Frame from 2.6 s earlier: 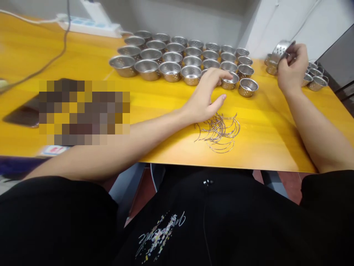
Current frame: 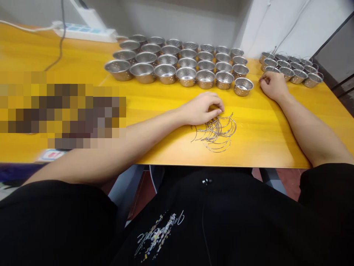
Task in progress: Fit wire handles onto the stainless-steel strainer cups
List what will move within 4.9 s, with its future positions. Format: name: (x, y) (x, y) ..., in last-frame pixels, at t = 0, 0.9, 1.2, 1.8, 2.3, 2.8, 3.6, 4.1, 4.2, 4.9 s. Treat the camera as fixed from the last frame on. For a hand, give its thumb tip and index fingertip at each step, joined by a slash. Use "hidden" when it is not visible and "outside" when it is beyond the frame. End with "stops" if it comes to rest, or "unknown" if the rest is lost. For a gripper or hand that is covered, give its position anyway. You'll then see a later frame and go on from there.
right hand: (259, 81)/(259, 83) (242, 97)/(239, 65) (240, 100)/(240, 61) (239, 94)/(243, 54) (239, 97)/(240, 62) (240, 97)/(241, 62) (241, 97)/(241, 62) (246, 89)/(236, 77) (234, 103)/(228, 96) (227, 124)/(223, 125)

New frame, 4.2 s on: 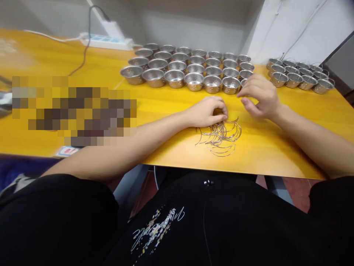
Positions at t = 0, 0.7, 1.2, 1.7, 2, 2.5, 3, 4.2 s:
curved wire handle: hidden hidden (227, 112) (227, 112) (230, 109) (227, 108) (233, 102) (233, 101)
left hand: (223, 116)/(224, 119) (220, 120)/(221, 121) (221, 110)/(220, 109) (221, 109)/(222, 109) (221, 111)/(227, 110) (226, 108)/(225, 102) (227, 102)/(222, 97) (228, 105)/(225, 99)
right hand: (240, 107)/(234, 100) (233, 128)/(228, 129) (233, 119)/(232, 123) (237, 108)/(234, 111) (235, 107)/(231, 108) (233, 110)/(228, 111) (233, 106)/(235, 105) (225, 113)/(228, 110)

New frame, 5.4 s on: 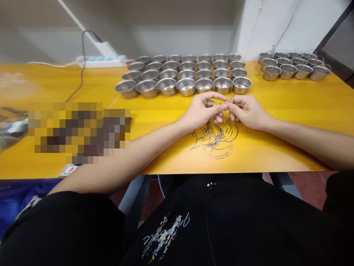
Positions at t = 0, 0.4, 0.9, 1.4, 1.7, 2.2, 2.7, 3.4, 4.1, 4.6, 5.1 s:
curved wire handle: (230, 98) (232, 99) (229, 102) (221, 104) (221, 104) (221, 102) (222, 103) (223, 99) (232, 104) (233, 107) (225, 99)
curved wire handle: hidden hidden hidden hidden (237, 134) (234, 133) (234, 130) (243, 104) (227, 87) (227, 90) (231, 109)
left hand: (232, 108)/(228, 102) (229, 109)/(230, 100) (229, 105)/(227, 106) (219, 99)/(220, 100) (219, 100)/(218, 101) (220, 102)/(218, 105) (220, 101)/(218, 103) (222, 102)/(218, 102) (230, 109)/(222, 108) (232, 112)/(223, 111) (229, 101)/(216, 106)
right hand: (217, 105)/(227, 113) (216, 107)/(231, 117) (217, 105)/(229, 114) (236, 131)/(233, 124) (237, 136)/(234, 130) (233, 128)/(235, 130) (232, 126)/(238, 129) (239, 97)/(242, 98) (232, 94)/(235, 95) (225, 93)/(235, 99) (220, 99)/(231, 102)

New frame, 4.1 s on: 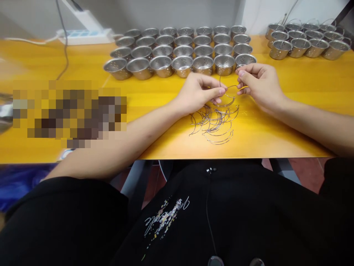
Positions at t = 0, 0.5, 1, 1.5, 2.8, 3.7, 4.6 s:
curved wire handle: (233, 86) (234, 90) (225, 80) (222, 78) (222, 82) (223, 84) (225, 85)
curved wire handle: (228, 66) (228, 70) (232, 91) (228, 89) (229, 80) (231, 80) (232, 82)
left hand: (230, 92)/(222, 91) (233, 96)/(223, 94) (230, 82)/(216, 89) (219, 80)/(219, 83) (230, 86)/(221, 86) stops
right hand: (234, 74)/(236, 76) (225, 73)/(237, 81) (220, 79)/(232, 83) (218, 93)/(228, 85) (215, 94)/(228, 91) (215, 90)/(228, 92) (215, 87)/(228, 89)

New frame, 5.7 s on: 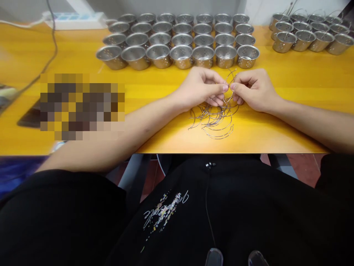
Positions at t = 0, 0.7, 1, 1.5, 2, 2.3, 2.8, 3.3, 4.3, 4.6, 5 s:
curved wire handle: (235, 73) (231, 73) (235, 80) (237, 88) (250, 54) (248, 58) (245, 60) (241, 62) (245, 68) (248, 73) (249, 72)
left hand: (230, 89)/(223, 86) (233, 86)/(225, 84) (236, 87)/(227, 84) (230, 79)/(223, 77) (231, 88)/(224, 89) (226, 95)/(225, 91) (225, 93)/(225, 82) (228, 80)/(223, 73) (228, 77)/(224, 76) (228, 75)/(222, 72) (230, 81)/(224, 72)
right hand: (219, 87)/(236, 97) (217, 88)/(235, 96) (220, 89)/(238, 96) (222, 77)/(238, 90) (234, 57)/(241, 75) (233, 60)/(241, 78) (232, 62)/(238, 79) (224, 72)/(235, 77) (223, 75)/(234, 76) (225, 75)/(236, 74) (228, 72)/(233, 76)

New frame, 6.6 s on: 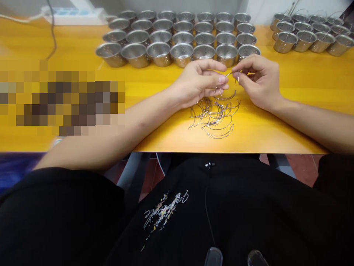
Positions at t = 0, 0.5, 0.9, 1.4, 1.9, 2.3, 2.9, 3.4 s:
left hand: (229, 79)/(222, 71) (232, 83)/(225, 74) (231, 88)/(226, 77) (234, 74)/(225, 78) (232, 84)/(226, 87) (232, 80)/(225, 86) stops
right hand: (226, 75)/(233, 75) (225, 77)/(233, 78) (223, 80)/(231, 77) (225, 77)/(231, 78) (224, 80)/(230, 82) (225, 77)/(231, 79) (224, 73)/(234, 78) (223, 72)/(236, 79)

